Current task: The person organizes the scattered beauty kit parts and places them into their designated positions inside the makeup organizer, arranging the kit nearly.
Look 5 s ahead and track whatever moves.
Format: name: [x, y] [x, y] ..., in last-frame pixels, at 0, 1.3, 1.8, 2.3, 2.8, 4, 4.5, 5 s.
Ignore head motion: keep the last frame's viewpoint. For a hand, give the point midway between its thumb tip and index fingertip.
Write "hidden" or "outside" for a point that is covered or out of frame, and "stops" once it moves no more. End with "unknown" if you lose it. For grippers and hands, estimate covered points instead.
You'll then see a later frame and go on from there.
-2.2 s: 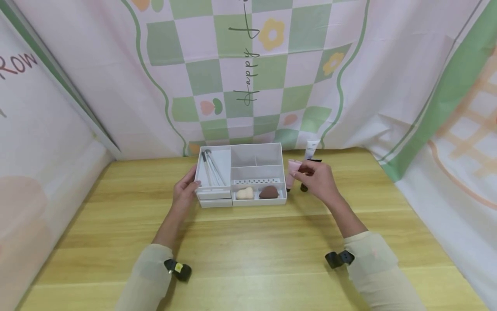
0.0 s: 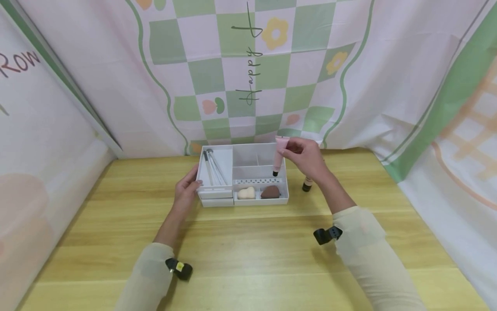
pink cosmetic tube: [280, 155] [260, 143] [256, 147] [255, 151] [254, 154] stops
right hand: [290, 148] [273, 136] [269, 141] [267, 147] stops

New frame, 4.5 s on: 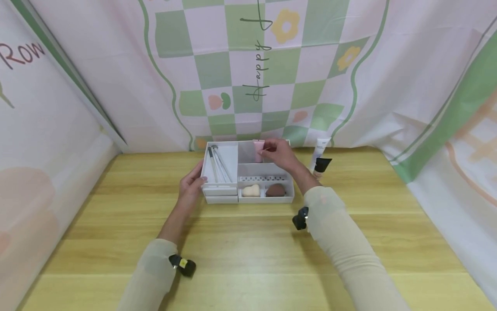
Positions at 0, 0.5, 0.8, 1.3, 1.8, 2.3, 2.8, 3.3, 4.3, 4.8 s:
right hand: [270, 149] [272, 147] [276, 143] [282, 138] [290, 134] [308, 137] [327, 141] [336, 150] [332, 166] [332, 166]

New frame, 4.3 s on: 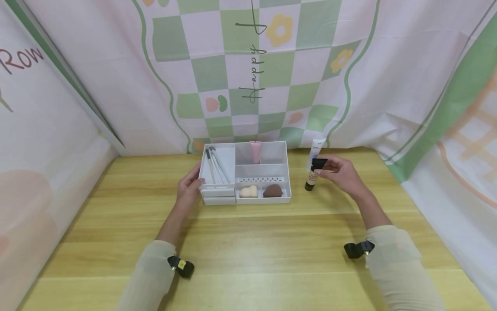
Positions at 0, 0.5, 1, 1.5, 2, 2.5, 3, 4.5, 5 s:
black and beige foundation tube: [314, 175] [313, 174] [314, 174] [314, 173] [313, 170] [311, 165] [309, 159] [290, 146] [280, 145]
right hand: [327, 166] [327, 166] [327, 167] [326, 165] [326, 160] [325, 157] [321, 151] [304, 139] [295, 138]

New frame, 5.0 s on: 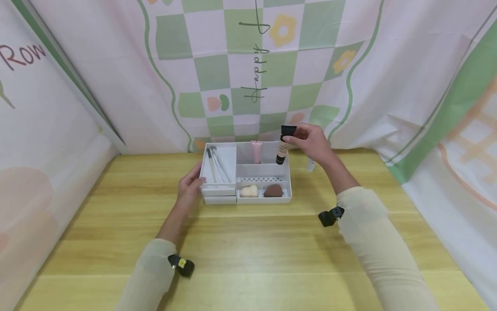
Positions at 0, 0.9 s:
black and beige foundation tube: [284, 145] [274, 147]
right hand: [297, 138] [283, 138]

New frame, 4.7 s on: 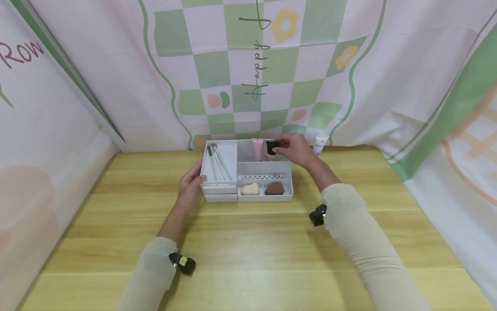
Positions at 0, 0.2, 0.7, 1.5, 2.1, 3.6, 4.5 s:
right hand: [284, 147] [285, 145] [296, 137] [335, 123] [345, 134] [330, 143] [330, 139]

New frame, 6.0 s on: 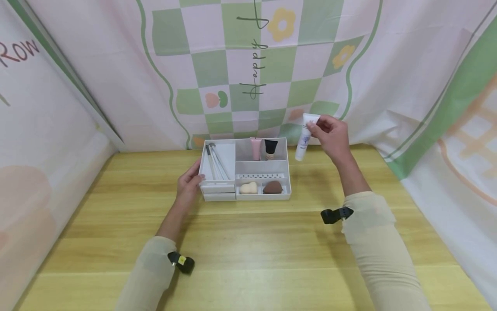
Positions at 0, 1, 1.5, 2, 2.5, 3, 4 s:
white cosmetic tube: [305, 137] [293, 136] [290, 136] [288, 139] [286, 141] [285, 143] [283, 150]
right hand: [318, 123] [306, 122] [302, 122] [300, 126] [298, 129] [297, 131] [294, 142]

